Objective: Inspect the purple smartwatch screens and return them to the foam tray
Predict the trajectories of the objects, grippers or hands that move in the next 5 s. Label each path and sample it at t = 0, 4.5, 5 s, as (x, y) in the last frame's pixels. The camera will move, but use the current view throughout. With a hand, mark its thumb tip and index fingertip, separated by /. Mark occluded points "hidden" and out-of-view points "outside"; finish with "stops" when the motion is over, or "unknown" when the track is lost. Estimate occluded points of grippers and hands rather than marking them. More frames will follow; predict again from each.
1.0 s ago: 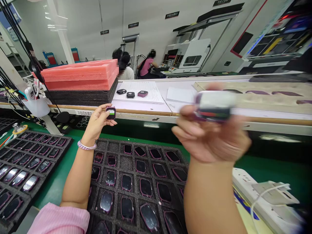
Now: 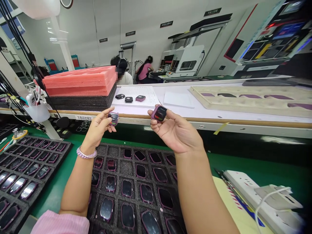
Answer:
purple smartwatch: (114, 119) (101, 149) (101, 149)
right hand: (162, 109)/(158, 106) (134, 152)/(139, 150) (135, 153)/(139, 149)

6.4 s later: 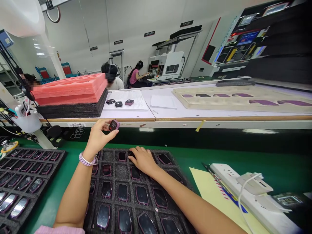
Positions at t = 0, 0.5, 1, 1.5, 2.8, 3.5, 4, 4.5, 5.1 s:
purple smartwatch: (113, 125) (71, 161) (70, 174) (119, 151) (124, 157) (122, 158) (120, 159) (120, 159) (123, 159)
left hand: (118, 130)/(115, 120) (74, 164)/(72, 159) (73, 172)/(71, 169) (123, 156)/(120, 146) (127, 159)/(125, 150) (129, 162)/(125, 153) (125, 162)/(124, 153) (125, 163)/(124, 153) (130, 164)/(126, 151)

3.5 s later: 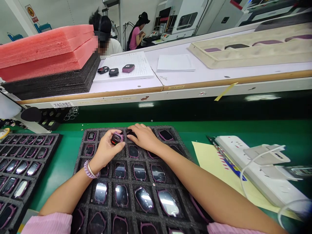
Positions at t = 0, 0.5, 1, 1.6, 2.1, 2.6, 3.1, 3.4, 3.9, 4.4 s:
purple smartwatch: (117, 138) (115, 139) (116, 139) (118, 139) (120, 139) (122, 138) (122, 139) (121, 139) (123, 139) (123, 140)

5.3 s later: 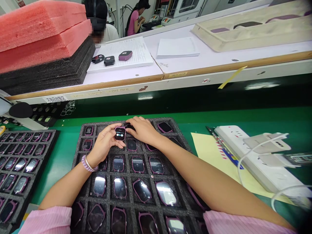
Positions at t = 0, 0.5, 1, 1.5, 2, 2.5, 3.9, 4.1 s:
purple smartwatch: (120, 134) (119, 132) (118, 133) (119, 132) (112, 132) (110, 129) stops
left hand: (118, 131)/(121, 125) (122, 142)/(120, 124) (123, 138)/(120, 125) (119, 136)/(119, 124) (119, 135)/(117, 125) (117, 134)/(113, 122) (114, 132)/(113, 124) (114, 132)/(113, 124)

